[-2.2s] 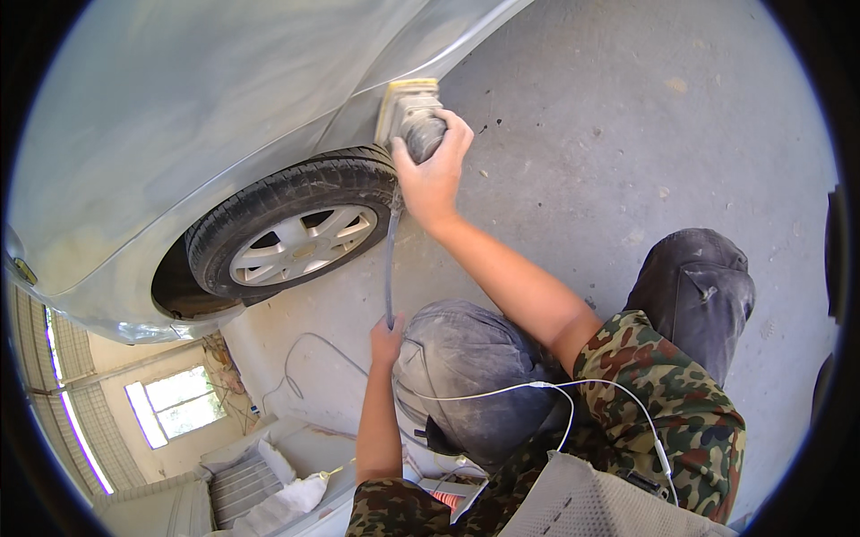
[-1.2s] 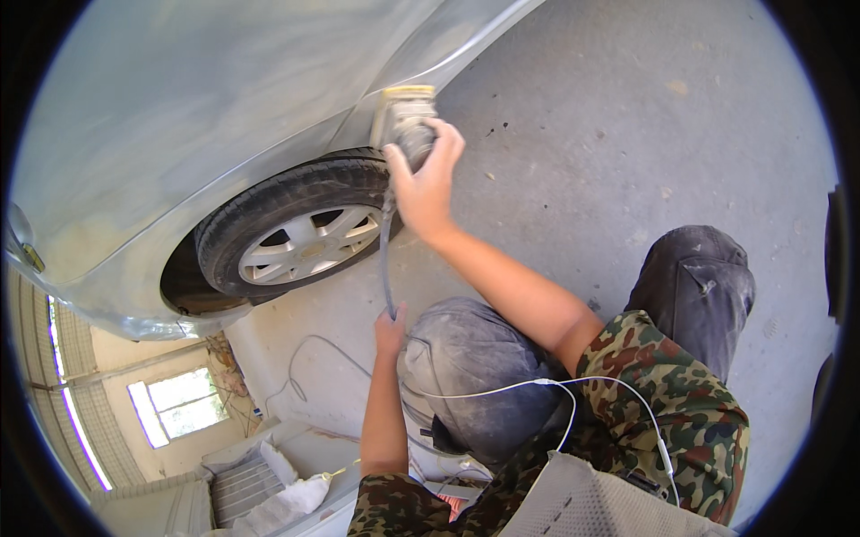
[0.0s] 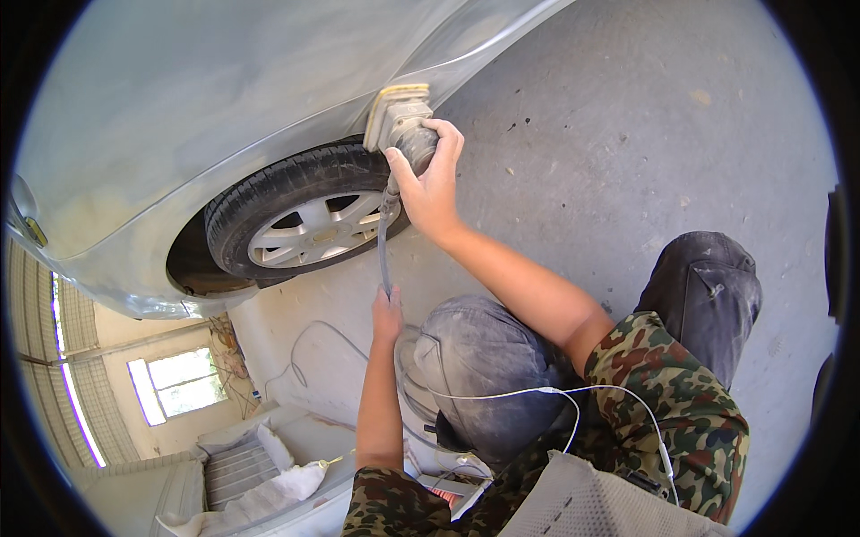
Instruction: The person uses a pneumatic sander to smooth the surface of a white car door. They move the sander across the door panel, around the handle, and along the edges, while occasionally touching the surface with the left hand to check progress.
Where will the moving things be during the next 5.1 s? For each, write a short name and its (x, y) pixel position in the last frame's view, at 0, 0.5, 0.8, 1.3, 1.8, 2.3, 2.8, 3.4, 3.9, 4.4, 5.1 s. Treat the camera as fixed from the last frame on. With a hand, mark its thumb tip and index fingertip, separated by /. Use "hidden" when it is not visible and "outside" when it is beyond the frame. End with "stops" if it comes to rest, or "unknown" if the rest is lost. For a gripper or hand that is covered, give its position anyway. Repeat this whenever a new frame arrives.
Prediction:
pneumatic sander with yellow pad: (403, 128) (370, 155) (367, 152) (366, 150) (359, 172) (431, 151) (458, 115) (491, 94) (476, 96) (436, 122) (423, 121)
gray air hose: (383, 258) (393, 268) (396, 264) (402, 259) (417, 281) (376, 305) (396, 279) (462, 256) (460, 241) (443, 257) (436, 253)
left hand: (395, 289)/(394, 296) (406, 294)/(405, 300) (410, 290)/(407, 296) (414, 285)/(411, 290) (426, 299)/(422, 304) (323, 213)/(259, 203) (371, 97)/(322, 56) (412, 79)/(379, 33) (523, 331)/(511, 286) (494, 348)/(484, 322) (489, 375)/(498, 335)
right hand: (390, 161)/(425, 128) (372, 182)/(393, 142) (369, 186)/(389, 147) (364, 185)/(383, 147) (360, 208)/(373, 171) (420, 159)/(450, 146) (454, 121)/(483, 113) (479, 104)/(505, 97) (458, 112)/(492, 102) (414, 144)/(456, 121) (406, 149)/(449, 122)

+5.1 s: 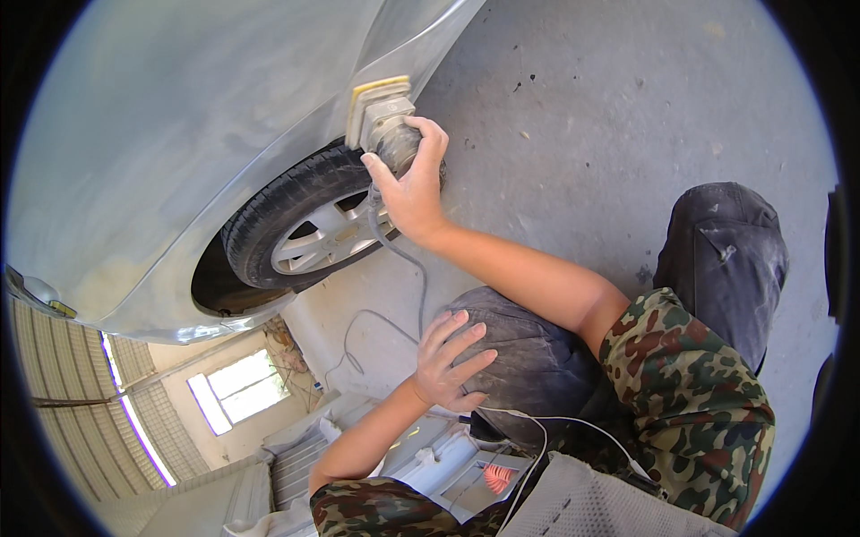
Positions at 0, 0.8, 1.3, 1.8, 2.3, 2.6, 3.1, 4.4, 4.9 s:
pneumatic sander with yellow pad: (384, 125) (380, 129) (454, 92) (425, 115) (428, 101) (424, 106) (446, 65) (428, 47) (451, 39)
gray air hose: (421, 268) (420, 268) (423, 255) (432, 248) (432, 250) (422, 249) (413, 264) (446, 260) (444, 262)
left hand: (485, 394)/(494, 352) (480, 382)/(491, 346) (480, 378)/(492, 343) (492, 366)/(502, 330) (492, 373)/(504, 337) (477, 383)/(489, 347) (475, 394)/(486, 355) (501, 395)/(512, 354) (502, 398)/(513, 358)
right hand: (372, 159)/(413, 119) (367, 161)/(408, 123) (436, 107)/(474, 92) (409, 133)/(447, 109) (413, 127)/(451, 101) (410, 129)/(449, 100) (429, 88)/(478, 60) (420, 69)/(474, 33) (429, 67)/(486, 36)

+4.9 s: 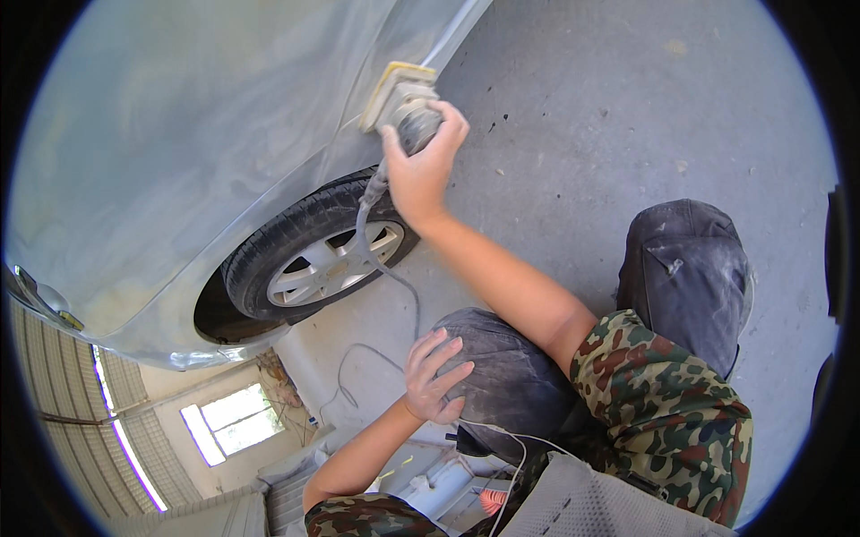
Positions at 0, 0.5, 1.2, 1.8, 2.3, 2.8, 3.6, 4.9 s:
pneumatic sander with yellow pad: (406, 107) (424, 94) (417, 85) (396, 102) (389, 116) (392, 107) (384, 99) (411, 123)
gray air hose: (407, 286) (410, 282) (423, 275) (411, 294) (420, 290) (387, 293) (394, 284) (414, 302)
left hand: (464, 399)/(471, 363) (462, 401)/(468, 366) (464, 402)/(471, 368) (455, 414)/(461, 381) (466, 408)/(473, 374) (424, 395)/(437, 378) (448, 372)/(457, 343) (481, 381)/(500, 345)
right hand: (390, 132)/(433, 103) (403, 116)/(448, 88) (400, 112)/(441, 77) (382, 125)/(423, 85) (379, 142)/(416, 98) (381, 120)/(424, 79) (380, 116)/(420, 81) (398, 138)/(435, 108)

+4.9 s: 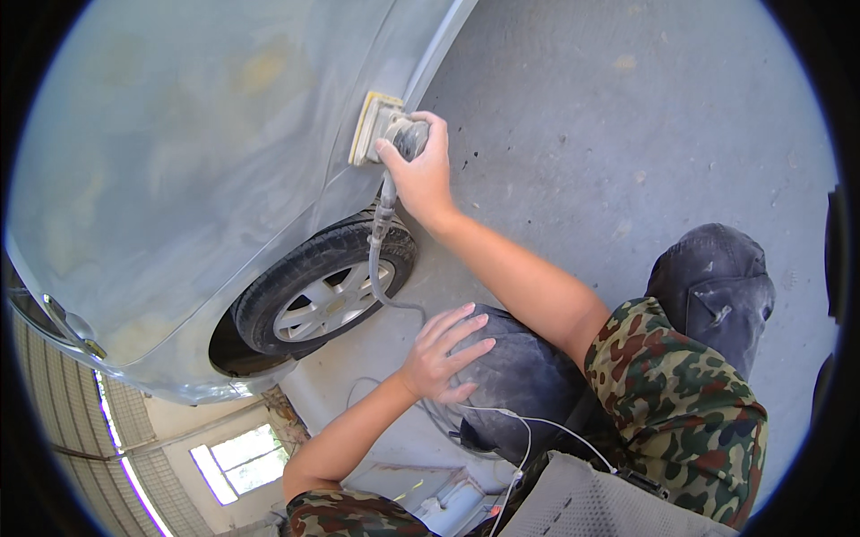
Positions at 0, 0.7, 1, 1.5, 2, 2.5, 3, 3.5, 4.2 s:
pneumatic sander with yellow pad: (391, 133) (381, 153) (404, 108) (418, 86) outside outside outside outside outside
gray air hose: (403, 305) (390, 318) (404, 298) (425, 255) (494, 156) (537, 136) (554, 116) (561, 93) (559, 71)
left hand: (477, 381)/(493, 342) (475, 374)/(489, 336) (476, 376)/(490, 338) (494, 332)/(510, 295) (230, 126)/(201, 69) unknown
right hand: (380, 147)/(413, 118) (372, 163)/(404, 139) (391, 119)/(429, 92) (407, 92)/(444, 68) outside outside outside outside outside

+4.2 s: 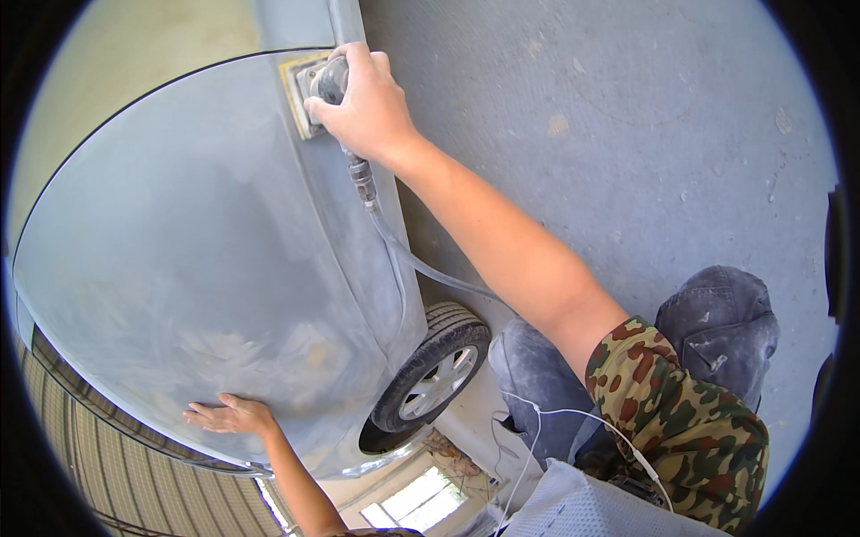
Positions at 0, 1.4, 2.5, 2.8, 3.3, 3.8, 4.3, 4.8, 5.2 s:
pneumatic sander with yellow pad: (318, 90) (284, 97) (306, 144) (298, 153) (299, 134) (280, 96) (282, 112) (292, 118) (312, 110)
gray air hose: (427, 270) (418, 268) (429, 276) (426, 282) (432, 279) (427, 260) (430, 249) (437, 255) (431, 265)
right hand: (313, 111)/(339, 67) (277, 125)/(304, 72) (301, 158)/(320, 108) (297, 171)/(312, 119) (292, 150)/(312, 100) (277, 124)/(300, 70) (276, 125)/(297, 72) (295, 138)/(309, 86) (311, 123)/(331, 75)

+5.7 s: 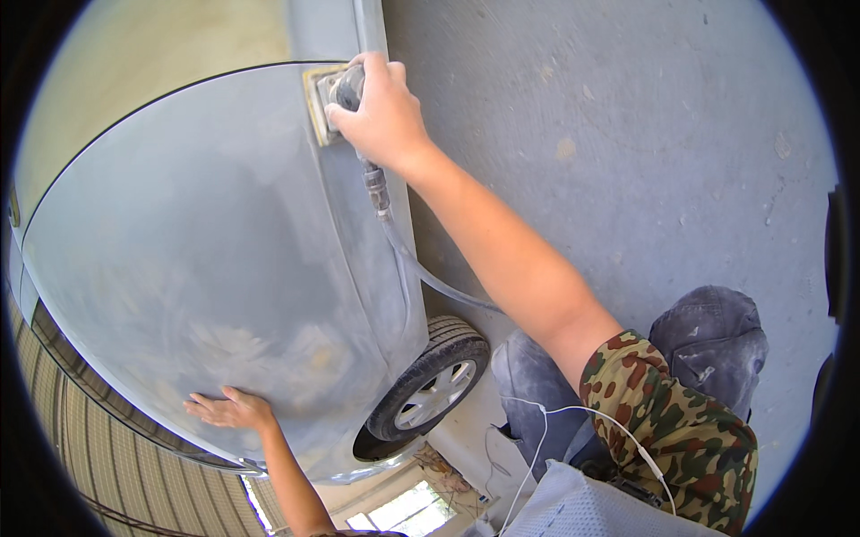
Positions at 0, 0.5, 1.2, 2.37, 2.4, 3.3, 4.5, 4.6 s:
pneumatic sander with yellow pad: (339, 99) (339, 163) (338, 228) (343, 236) (342, 229) (340, 158) (362, 241) (358, 205)
gray air hose: (433, 281) (411, 303) (380, 300) (407, 339) (404, 336) (415, 335) (434, 377) (436, 366)
right hand: (334, 117)/(360, 75) (338, 186)/(356, 147) (339, 250)/(353, 216) (338, 243)/(353, 206) (340, 239)/(355, 201) (336, 175)/(361, 132) (357, 253)/(376, 219) (351, 223)/(376, 185)

